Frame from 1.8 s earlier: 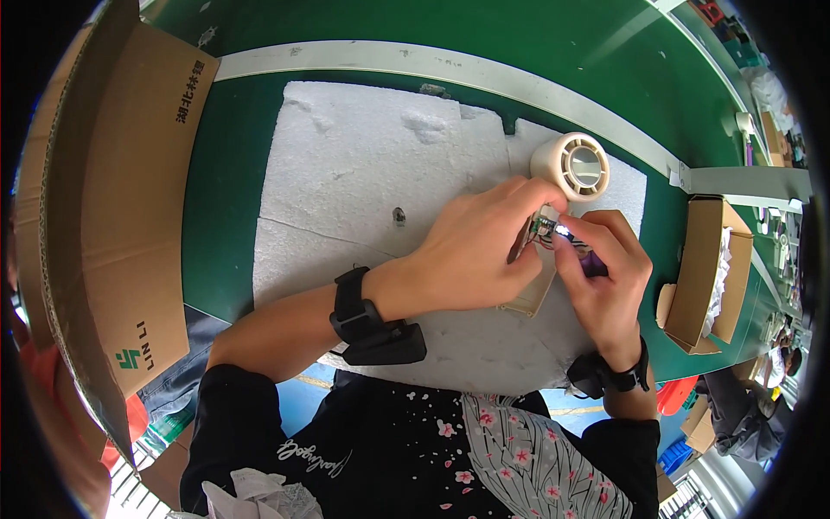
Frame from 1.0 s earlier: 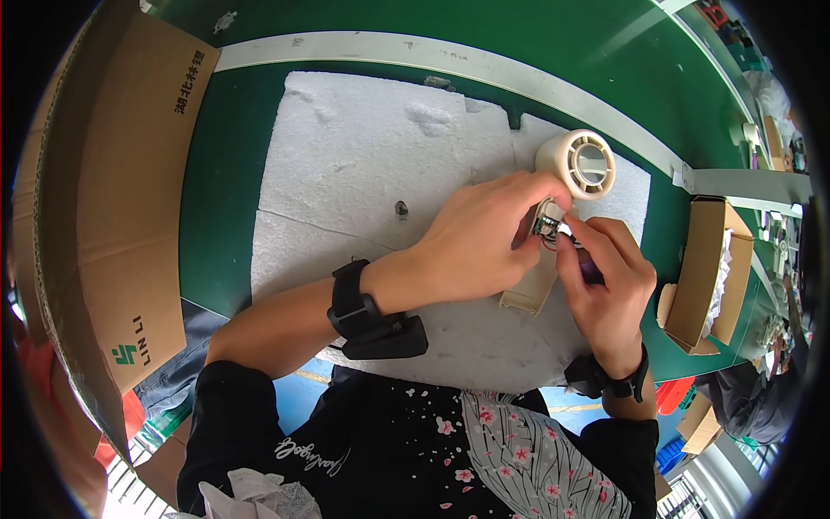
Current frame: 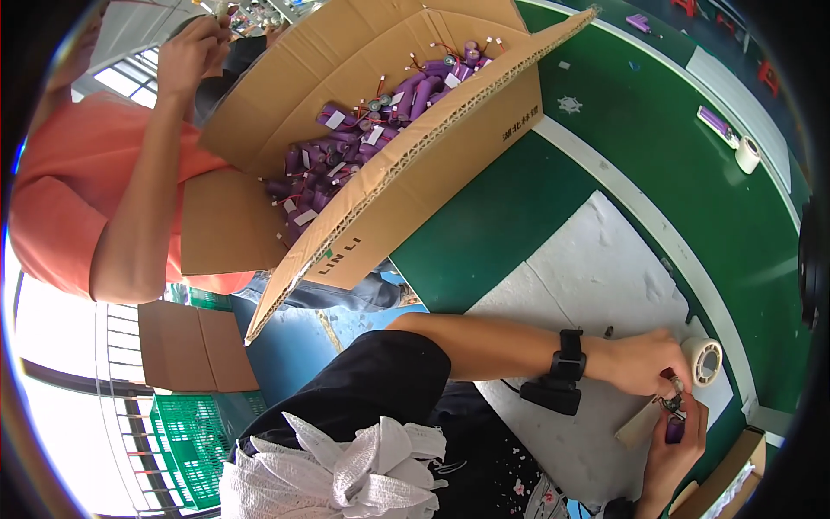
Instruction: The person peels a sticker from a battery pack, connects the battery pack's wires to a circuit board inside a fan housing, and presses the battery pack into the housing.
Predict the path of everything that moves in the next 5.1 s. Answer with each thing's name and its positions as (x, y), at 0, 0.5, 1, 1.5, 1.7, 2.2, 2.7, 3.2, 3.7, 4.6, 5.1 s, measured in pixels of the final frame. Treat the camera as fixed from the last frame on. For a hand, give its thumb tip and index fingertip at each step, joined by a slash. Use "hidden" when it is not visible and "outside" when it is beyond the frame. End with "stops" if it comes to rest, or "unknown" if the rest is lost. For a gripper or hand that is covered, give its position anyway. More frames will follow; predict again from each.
white handheld fan housing: (680, 381) (684, 380) (678, 358) stops
purple battery pack: (674, 429) (679, 430) (658, 440) (665, 433) (675, 431) (650, 440) (645, 412) (642, 406) (643, 405) stops
left hand: (670, 392)/(682, 394) (663, 395)/(673, 404) (661, 368)/(685, 372) (658, 372)/(684, 370) (660, 376)/(685, 370) (662, 379)/(685, 371) (665, 372)/(686, 371) (666, 369)/(684, 372) (664, 366)/(689, 371) (650, 392)/(682, 373) (648, 392)/(680, 371)
right hand: (669, 416)/(684, 395) (660, 428)/(678, 411) (628, 478)/(671, 398) (648, 467)/(675, 391) (658, 466)/(685, 390) (628, 471)/(683, 394) (629, 433)/(673, 386) (626, 433)/(664, 391) (627, 435)/(659, 398) (632, 421)/(675, 381) (631, 422)/(676, 373)

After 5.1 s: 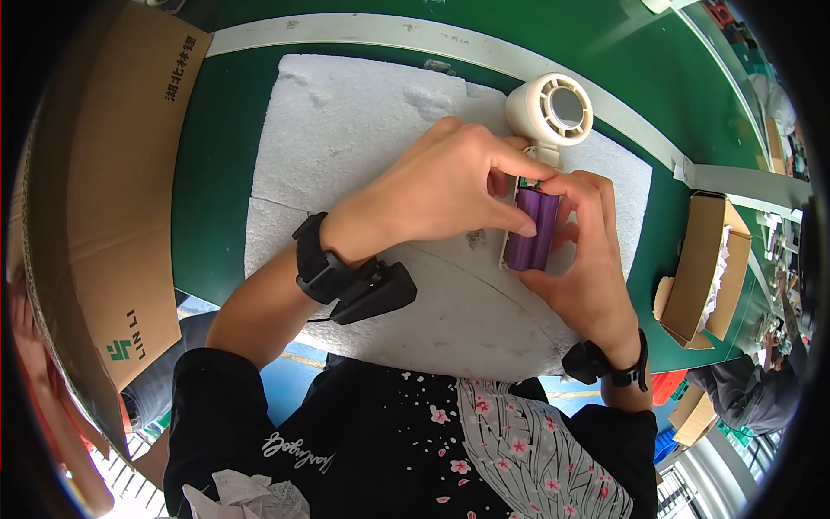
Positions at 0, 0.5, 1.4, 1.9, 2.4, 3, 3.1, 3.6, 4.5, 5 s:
white handheld fan housing: (543, 158) (587, 113) (463, 182) (484, 186) hidden hidden hidden hidden hidden hidden
purple battery pack: (532, 230) (571, 204) (448, 313) (462, 304) hidden hidden hidden hidden hidden hidden
left hand: (519, 230)/(550, 181) (519, 229)/(551, 183) (532, 229)/(563, 185) (544, 202)/(574, 152) (506, 138)/(515, 97) unknown
right hand: (525, 269)/(544, 188) (524, 267)/(544, 188) (541, 276)/(560, 193) (566, 232)/(573, 164) (567, 160)/(566, 142) (565, 163)/(566, 157) (563, 169)/(563, 161) (565, 177)/(566, 170) (569, 181)/(569, 174) unknown

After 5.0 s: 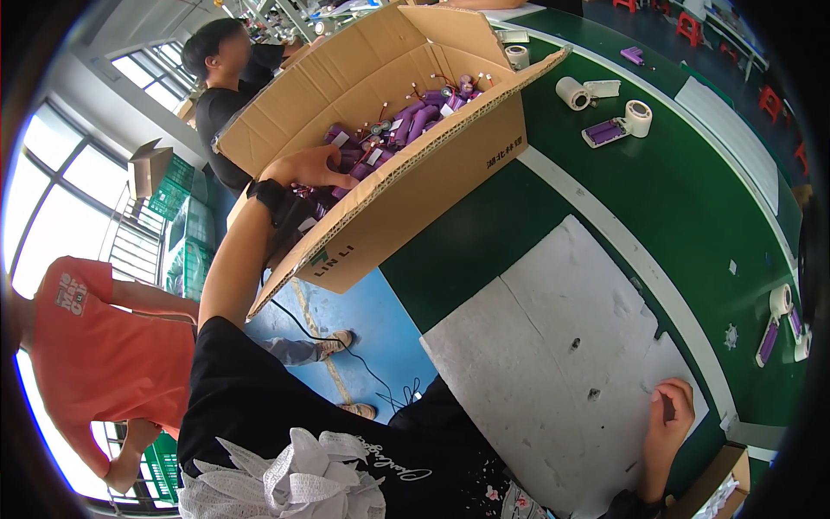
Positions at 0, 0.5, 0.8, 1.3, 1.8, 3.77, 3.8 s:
bunch of purple battery packs: hidden hidden (330, 192) (323, 193) (332, 159) (521, 197) (522, 197)
left hand: (354, 186)/(335, 166) (354, 191)/(336, 181) (351, 184)/(338, 180) (351, 188)/(337, 183) (338, 171)/(326, 159) (522, 212)/(512, 186) (525, 212)/(514, 186)

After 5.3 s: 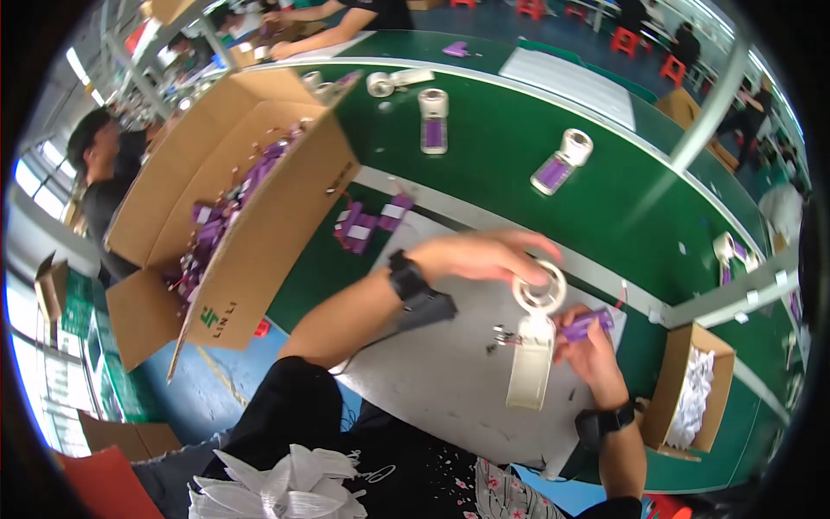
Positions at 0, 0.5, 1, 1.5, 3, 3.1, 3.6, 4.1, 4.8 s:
white handheld fan housing: (536, 327) (563, 336) (559, 325) (559, 334) stops
purple battery pack: (587, 324) (600, 349) (560, 382) (544, 379) (580, 373) (573, 373) (571, 382) (572, 380) hidden
left hand: (546, 273)/(561, 256) (552, 359)/(560, 335) (532, 360)/(542, 348) (520, 353)/(536, 339) (531, 360)/(538, 351) (532, 359)/(538, 352) (539, 355)/(543, 355) (534, 356)/(542, 353) (529, 354)/(546, 338)
right hand: (583, 319)/(570, 319) (573, 344)/(584, 343) (543, 363)/(555, 360) (531, 365)/(541, 359) (552, 365)/(567, 350) (547, 365)/(560, 351) (545, 372)/(555, 359) (553, 362)/(556, 352) (545, 373)/(548, 359)

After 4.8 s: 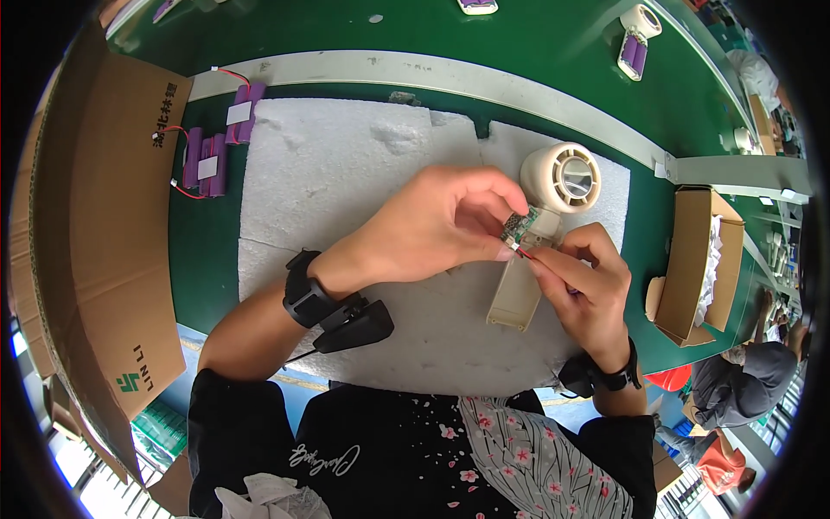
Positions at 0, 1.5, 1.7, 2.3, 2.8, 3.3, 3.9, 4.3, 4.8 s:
left hand: (507, 256)/(527, 225) (514, 243)/(540, 231) (514, 242)/(539, 230) (513, 257)/(544, 219) (513, 260)/(544, 226) (516, 256)/(534, 228) (514, 257)/(534, 225) (513, 252)/(551, 234) (506, 245)/(551, 232)
right hand: (534, 269)/(534, 251) (536, 251)/(555, 220) (537, 251)/(555, 220) (543, 246)/(559, 227) (546, 254)/(556, 237) (545, 247)/(557, 232) (546, 250)/(557, 232) (546, 247)/(562, 226) (547, 293)/(556, 244)

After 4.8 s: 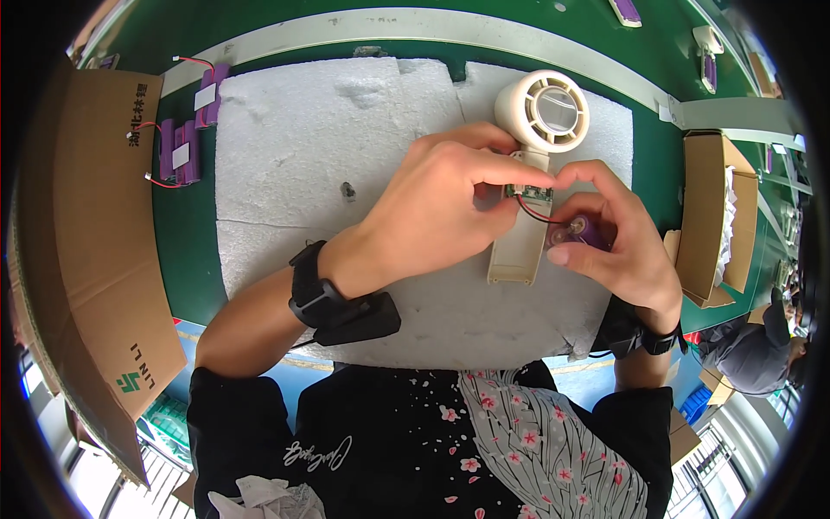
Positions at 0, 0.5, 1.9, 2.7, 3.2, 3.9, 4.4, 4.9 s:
white handheld fan housing: (532, 166) (503, 132) (507, 133) (510, 132) (510, 134) (533, 135) (520, 128) (496, 131)
purple battery pack: (578, 234) (558, 183) (549, 193) (558, 190) (555, 186) (555, 186) (555, 186) (541, 184)
white handheld fan housing: hidden hidden outside outside outside outside (659, 104) (661, 177)
left hand: (500, 196)/(550, 178) (475, 165)/(518, 139) (492, 163)/(529, 140) (492, 161)/(531, 137) (493, 163)/(527, 142) (508, 169)/(541, 148) (505, 164)/(535, 144) (482, 170)/(518, 144)
right hand: (551, 248)/(557, 192) (581, 201)/(579, 186) (586, 198)/(588, 191) (596, 188)/(594, 172) (747, 165)/(736, 149) outside (682, 167)/(681, 123) (564, 223)/(557, 164)

